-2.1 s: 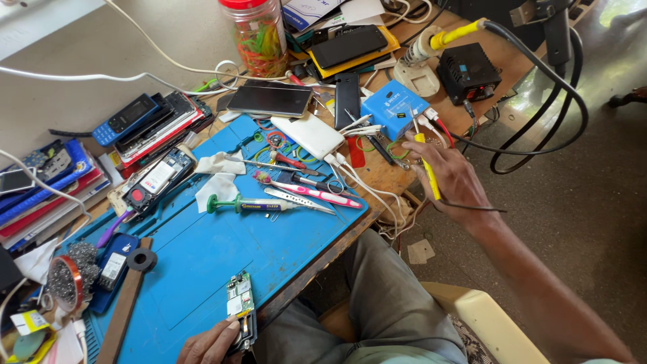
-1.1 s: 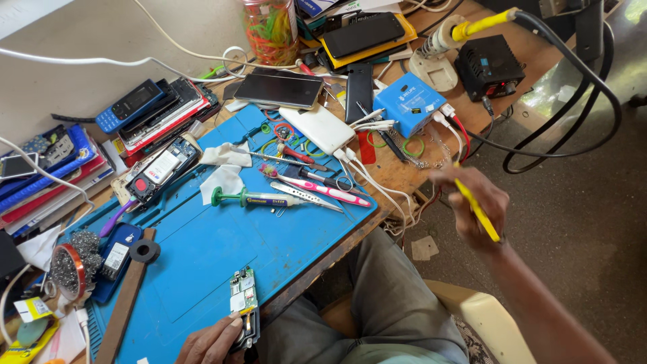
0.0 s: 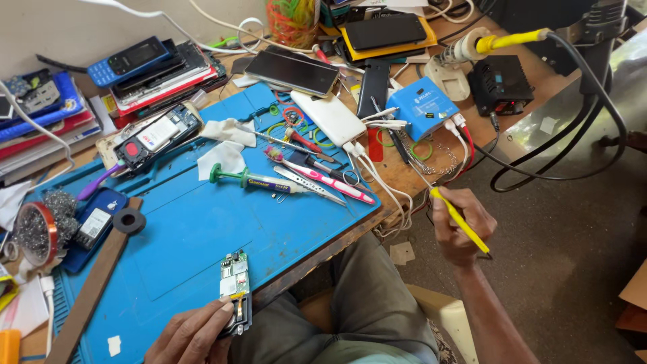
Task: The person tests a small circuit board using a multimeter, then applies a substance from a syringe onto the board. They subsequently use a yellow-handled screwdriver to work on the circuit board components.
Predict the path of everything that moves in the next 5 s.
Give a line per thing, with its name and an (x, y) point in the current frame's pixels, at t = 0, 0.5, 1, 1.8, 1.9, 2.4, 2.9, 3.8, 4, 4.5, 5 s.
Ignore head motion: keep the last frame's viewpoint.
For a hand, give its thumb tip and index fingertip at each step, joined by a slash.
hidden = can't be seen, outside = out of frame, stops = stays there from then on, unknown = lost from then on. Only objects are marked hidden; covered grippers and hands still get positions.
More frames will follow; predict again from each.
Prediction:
yellow-handled soldering iron: (453, 213) (449, 214) (447, 214) (466, 213) (455, 213) (320, 234) (307, 244) (300, 252) (301, 246) (300, 254) (297, 262)
small green phone circuit board with speaker: (236, 291) (235, 288) (233, 290) (232, 295) (232, 298) (235, 302) (244, 298) (237, 299) (232, 297) (232, 301) (244, 305)
left hand: (232, 323)/(227, 303) (232, 321)/(227, 302) (232, 324)/(226, 303) (232, 324)/(224, 307) (231, 326)/(224, 310) (240, 333)/(225, 295) (245, 337)/(233, 296) (239, 328)/(228, 295) (225, 320)/(223, 296) (230, 316)/(223, 298) (240, 321)/(238, 307)
right hand: (440, 196)/(444, 190) (434, 194)/(438, 192) (433, 194)/(435, 193) (453, 200)/(448, 205) (446, 203)/(439, 208) (301, 240)/(299, 236) (287, 244)/(286, 241) (277, 250)/(277, 247) (282, 242)/(284, 243) (279, 251)/(280, 248) (272, 260)/(273, 258)

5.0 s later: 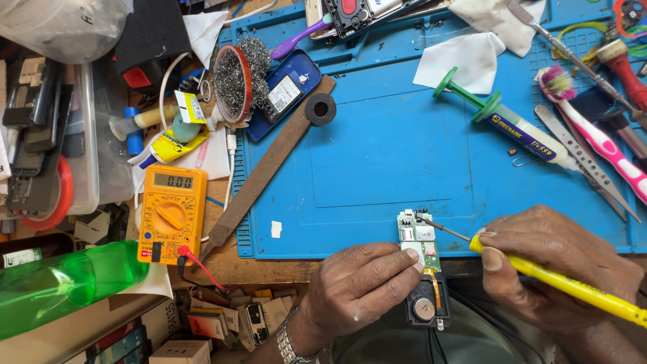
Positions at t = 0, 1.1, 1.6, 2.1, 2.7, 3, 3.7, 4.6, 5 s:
yellow-handled soldering iron: (536, 271) (573, 245) (568, 245) (573, 238) (562, 269) (549, 270) (537, 269) (531, 271) (529, 270)
small green phone circuit board with speaker: (423, 267) (384, 247) (413, 276) (419, 285) (395, 271) (395, 266) stops
left hand: (410, 278)/(418, 268) (393, 257)/(385, 231) (390, 261)/(412, 240) (383, 308)/(420, 265) (386, 276)/(401, 252) (383, 267)/(400, 246) (386, 266)/(403, 245) stops
right hand: (487, 237)/(492, 238) (555, 231)/(549, 231) (533, 222)/(528, 219) (535, 217)/(532, 217) (513, 233)/(513, 231) (497, 232)/(500, 232) (483, 231)/(486, 238) (476, 232)/(483, 238) (474, 230)/(482, 237)

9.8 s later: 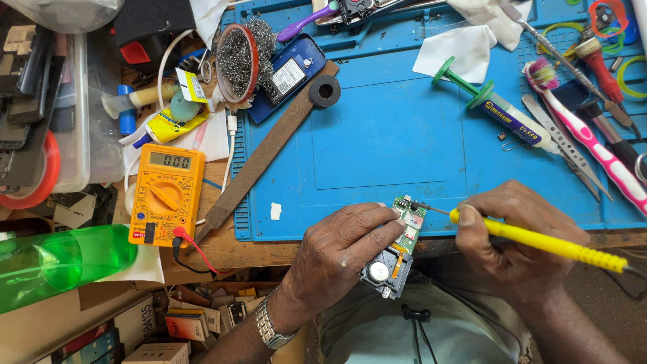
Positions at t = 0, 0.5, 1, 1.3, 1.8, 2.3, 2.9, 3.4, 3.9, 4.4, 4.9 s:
yellow-handled soldering iron: (516, 234) (520, 211) (527, 241) (518, 251) (512, 249) (510, 247) (523, 241) (508, 241) (506, 241) (505, 240) (520, 238)
small green phone circuit board with speaker: (395, 247) (394, 245) (396, 248) (395, 247) (396, 245) (396, 245) (385, 242) (379, 238) stops
left hand: (382, 244)/(401, 223) (384, 243)/(401, 223) (384, 245)/(401, 223) (386, 246)/(401, 223) (392, 247)/(401, 221) (391, 246)/(402, 221) (385, 246)/(393, 217) stops
right hand: (467, 202)/(473, 210) (476, 191)/(475, 199) (479, 206)/(481, 212) (469, 213)/(474, 221) (465, 211)/(468, 221) (464, 211)/(466, 221) (474, 206)/(474, 212) (460, 207)/(464, 216) (456, 207)/(461, 215) (456, 207)/(460, 214) (467, 204)/(469, 212)

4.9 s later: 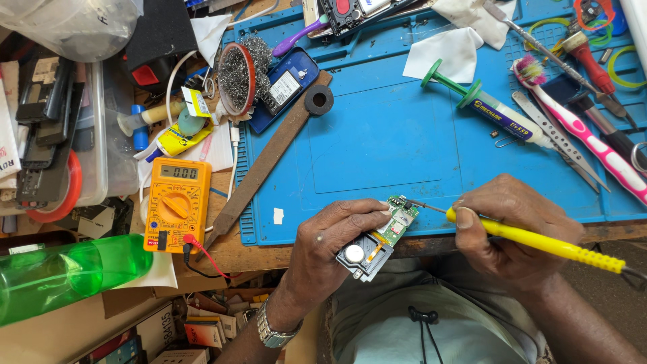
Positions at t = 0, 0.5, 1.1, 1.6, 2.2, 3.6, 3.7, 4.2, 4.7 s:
yellow-handled soldering iron: (514, 234) (499, 235) (496, 235) (546, 205) (584, 202) (524, 176) (523, 175) (519, 170) (466, 258)
small green phone circuit board with speaker: (377, 238) (377, 238) (378, 238) (378, 238) (373, 221) (350, 206) stops
left hand: (385, 244)/(387, 214) (386, 244)/(387, 216) (386, 244)/(387, 217) (385, 245)/(391, 216) (345, 262)/(394, 208) (230, 208)/(226, 189) (237, 211)/(231, 193) (270, 224)/(269, 217) (308, 229)/(302, 223)
right hand: (460, 202)/(463, 210) (450, 204)/(454, 210) (451, 204)/(454, 211) (507, 184)/(503, 194) (549, 183)/(530, 191) (546, 181)/(522, 191) (549, 176)/(525, 187) (541, 178)/(527, 181) (416, 230)/(415, 206)

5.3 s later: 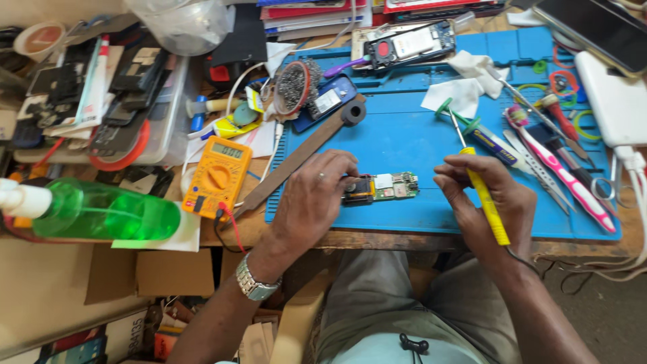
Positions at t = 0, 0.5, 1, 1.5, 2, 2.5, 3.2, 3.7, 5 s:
yellow-handled soldering iron: (480, 188) (469, 180) (459, 160) (467, 157) (491, 161) (520, 200) (520, 212) (511, 212) (487, 206)
small green phone circuit board with speaker: (378, 188) (397, 192) (398, 187) (399, 187) (398, 189) (399, 188) stops
left hand: (352, 180)/(354, 171) (372, 178)/(372, 175) (397, 160)/(407, 151) (399, 160)/(406, 152) (399, 153)/(404, 147) (403, 154)/(405, 147) (407, 156)/(408, 149) stops
right hand: (433, 183)/(447, 161) (440, 182)/(444, 151) (422, 170)/(434, 125) (428, 165)/(439, 125) (449, 159)/(465, 126) (498, 181)/(499, 158) (486, 186)/(497, 177) (477, 185)/(484, 175) (453, 182)/(461, 174)

